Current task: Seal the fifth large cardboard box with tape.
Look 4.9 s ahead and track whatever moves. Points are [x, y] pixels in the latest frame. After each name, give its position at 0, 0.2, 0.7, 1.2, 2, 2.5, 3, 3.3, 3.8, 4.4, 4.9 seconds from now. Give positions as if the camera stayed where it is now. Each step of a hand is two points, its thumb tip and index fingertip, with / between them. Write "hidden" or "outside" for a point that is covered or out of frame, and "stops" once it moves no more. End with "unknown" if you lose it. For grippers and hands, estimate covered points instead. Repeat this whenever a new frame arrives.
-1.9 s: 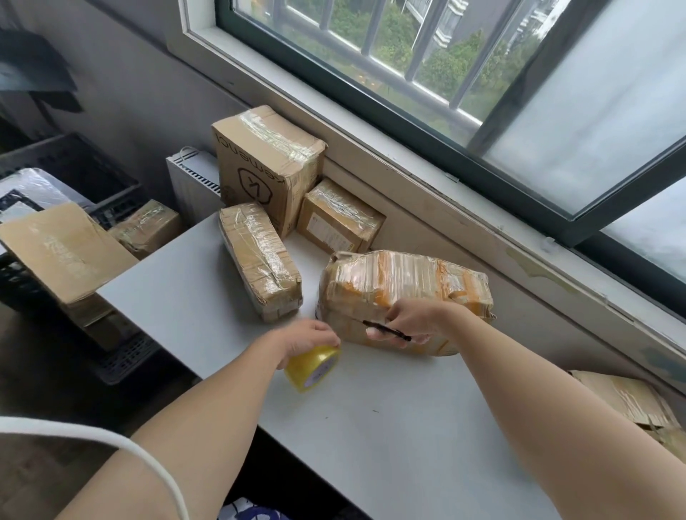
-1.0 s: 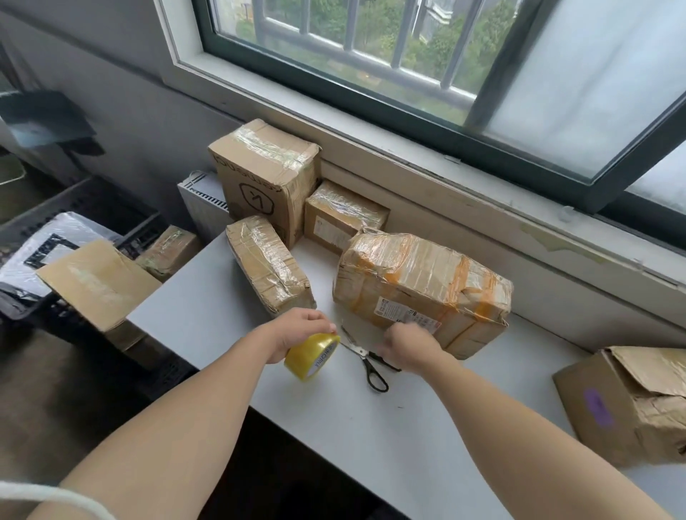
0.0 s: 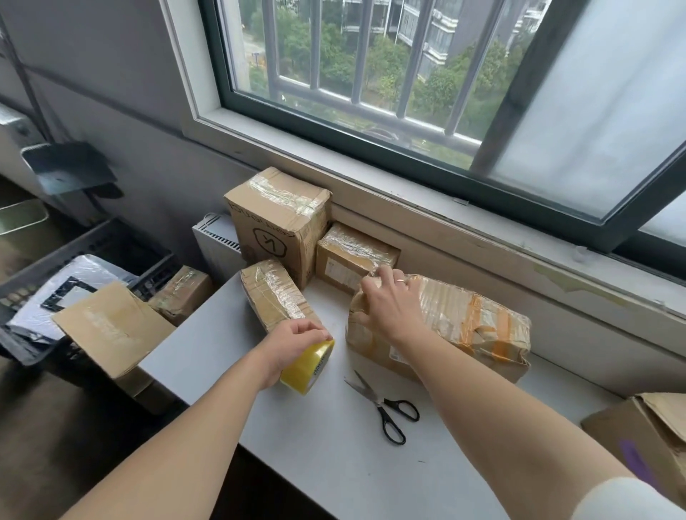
yellowish packing tape roll: [308, 366] [315, 363] [321, 358] [337, 363] [371, 403] [378, 423] [381, 431] [381, 433] [376, 436] [385, 438] [379, 415]
long cardboard box with orange tape: [439, 327] [442, 331] [450, 332] [472, 347] [506, 381] [506, 379] [505, 380] [506, 380] [507, 382] [505, 384] [500, 383]
left hand: [330, 334]/[330, 338] [336, 332]/[336, 335] [343, 328]/[343, 332] [362, 337]/[361, 340] [401, 379]/[399, 383] [409, 400]/[409, 405] [412, 408]/[411, 413] [413, 409]/[411, 414] [411, 413]/[410, 419] [421, 416]/[419, 423] [412, 392]/[412, 399]
right hand: [359, 311]/[366, 286] [360, 311]/[374, 277] [360, 306]/[394, 271] [378, 329]/[410, 306] [432, 427]/[471, 363] [442, 420]/[464, 377] [450, 401]/[463, 377] [443, 398]/[463, 379] [443, 405]/[463, 369] [463, 399]/[502, 362] [509, 396]/[524, 359]

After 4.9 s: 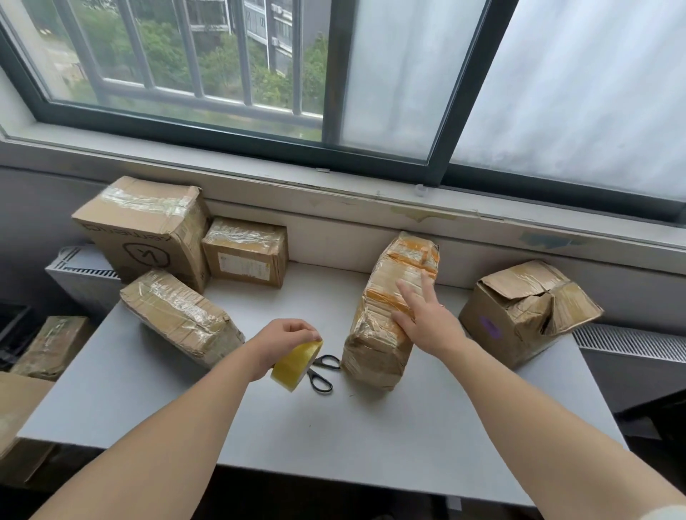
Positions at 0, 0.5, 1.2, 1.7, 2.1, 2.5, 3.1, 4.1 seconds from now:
yellowish packing tape roll: [296, 365] [282, 341] [298, 307] [327, 307] [336, 311] [371, 313] [373, 313] [404, 310]
long cardboard box with orange tape: [391, 308] [372, 311] [369, 275] [365, 274] [356, 272] [355, 270] [353, 272] [346, 270]
left hand: [319, 335]/[320, 341] [305, 312]/[305, 317] [313, 282]/[315, 286] [340, 284]/[343, 288] [350, 288]/[354, 292] [386, 290]/[390, 295] [390, 292]/[391, 297] [424, 291]/[422, 296]
right hand: [393, 310]/[397, 279] [409, 323]/[364, 267] [353, 268]/[362, 234] [357, 267]/[369, 233] [351, 267]/[363, 230] [403, 280]/[420, 247] [405, 286]/[414, 251] [446, 289]/[432, 273]

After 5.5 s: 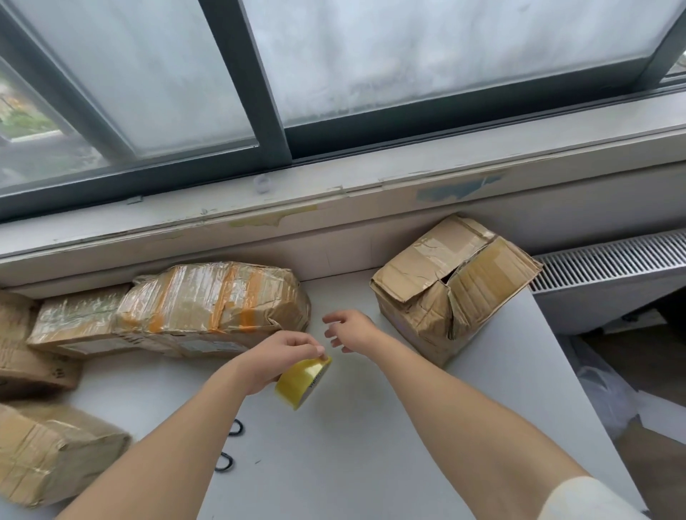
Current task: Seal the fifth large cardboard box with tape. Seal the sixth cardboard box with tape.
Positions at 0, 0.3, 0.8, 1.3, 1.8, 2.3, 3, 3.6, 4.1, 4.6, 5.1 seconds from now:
yellowish packing tape roll: [302, 382] [318, 374] [350, 349] [322, 375] [319, 381] [426, 451] [426, 455] [419, 440] [408, 439] [414, 462] [412, 426]
cardboard box with purple mark: [450, 287] [450, 287] [450, 287] [440, 294] [443, 293] [443, 363] [433, 372] [399, 350] [395, 352] [388, 343] [378, 339]
left hand: [324, 349]/[325, 361] [336, 342]/[338, 351] [378, 318]/[381, 325] [350, 341]/[354, 354] [343, 337]/[350, 354] [463, 399]/[464, 422] [459, 396]/[462, 422] [446, 382]/[453, 405] [432, 380]/[439, 401] [440, 408]/[434, 406] [435, 372]/[434, 380]
right hand: [333, 325]/[323, 321] [329, 308]/[329, 325] [381, 269]/[378, 265] [458, 330]/[474, 328] [453, 304]/[466, 309] [524, 371]/[507, 364] [506, 367]/[523, 368] [481, 365]/[470, 332] [463, 363]/[460, 335] [468, 348]/[456, 325] [458, 353]/[443, 313]

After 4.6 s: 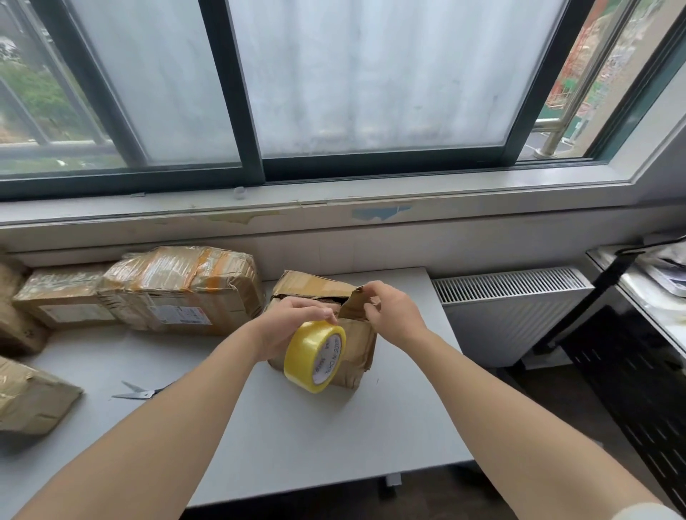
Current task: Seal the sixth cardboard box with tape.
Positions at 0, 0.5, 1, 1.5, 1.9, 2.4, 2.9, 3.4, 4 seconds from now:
yellowish packing tape roll: [315, 356] [320, 340] [313, 338] [317, 331] [306, 329] [308, 336] [298, 343] [294, 332] [296, 342]
cardboard box with purple mark: [322, 319] [309, 307] [302, 302] [306, 302] [298, 293] stops
left hand: [333, 315]/[335, 325] [338, 303]/[338, 312] [335, 302]/[340, 306] [340, 295]/[343, 304] [333, 294]/[336, 304] [334, 302]/[339, 303] [326, 312]/[330, 315] [327, 305]/[330, 313] [332, 319]/[328, 328]
right hand: [368, 303]/[363, 290] [363, 310]/[356, 284] [346, 306]/[343, 297] [351, 307]/[355, 283] [349, 305]/[352, 282] [342, 310]/[346, 308] [338, 313]/[341, 308] [367, 305]/[360, 301] [356, 302]/[363, 303]

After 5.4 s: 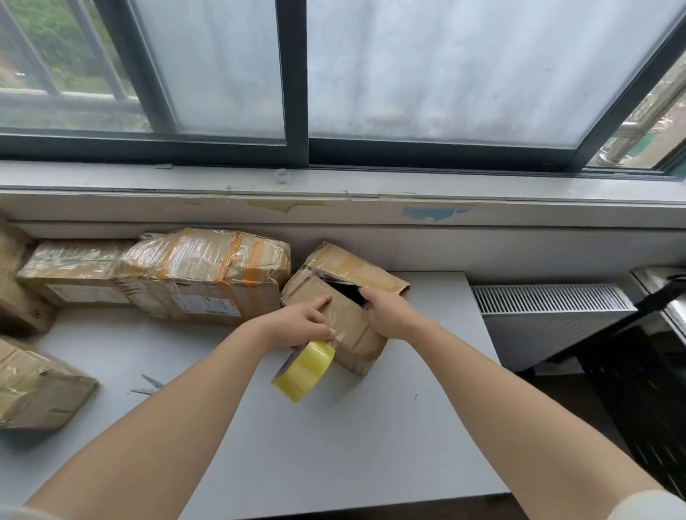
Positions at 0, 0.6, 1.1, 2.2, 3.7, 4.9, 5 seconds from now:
yellowish packing tape roll: [303, 370] [293, 384] [297, 376] [293, 373] [353, 386] [411, 334] [412, 332]
cardboard box with purple mark: [343, 306] [336, 309] [338, 313] [362, 326] [376, 322] [366, 333] [366, 333]
left hand: [336, 330]/[337, 343] [330, 343]/[332, 355] [330, 336]/[332, 346] [333, 337]/[329, 346] [379, 344]/[383, 358] [427, 295]/[434, 299] [428, 294]/[439, 298]
right hand: [374, 308]/[362, 300] [364, 320]/[342, 308] [366, 313]/[365, 309] [377, 314]/[374, 319] [425, 326]/[413, 322] [425, 287]/[430, 291] [424, 286]/[430, 291]

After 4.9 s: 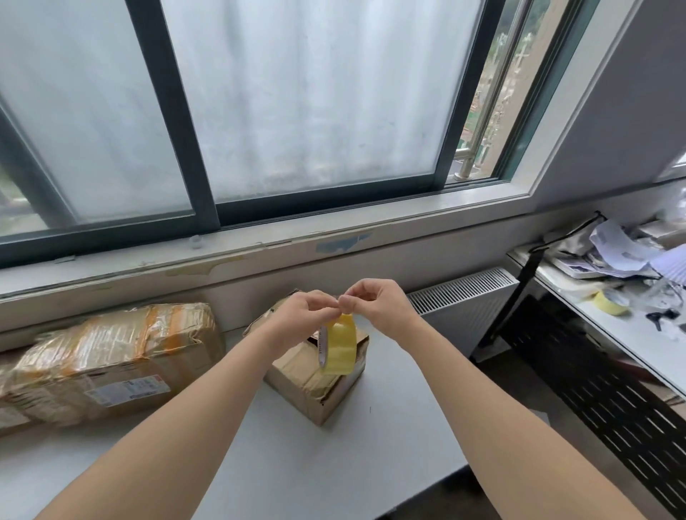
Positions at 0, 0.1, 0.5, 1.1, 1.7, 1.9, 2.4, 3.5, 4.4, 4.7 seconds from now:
yellowish packing tape roll: [338, 344] [338, 342] [364, 337] [394, 357] [394, 392] [387, 391] [344, 341] [318, 370] [324, 384] [320, 391]
cardboard box with purple mark: [311, 365] [311, 365] [311, 365] [303, 348] [310, 356] [312, 356] stops
left hand: [343, 308]/[349, 309] [342, 306]/[353, 307] [332, 317]/[341, 316] [337, 398]/[346, 352] [290, 403]/[328, 365] [300, 381]/[309, 361] [337, 322]/[330, 332] [323, 318]/[321, 318] [329, 326]/[322, 324] [328, 329]/[316, 326]
right hand: [339, 301]/[343, 303] [338, 301]/[343, 303] [375, 301]/[377, 304] [404, 320]/[407, 325] [382, 346]/[386, 348] [378, 344]/[382, 348] [342, 297]/[347, 302] [299, 266]/[308, 270] [301, 281]/[309, 285] [296, 274]/[305, 278]

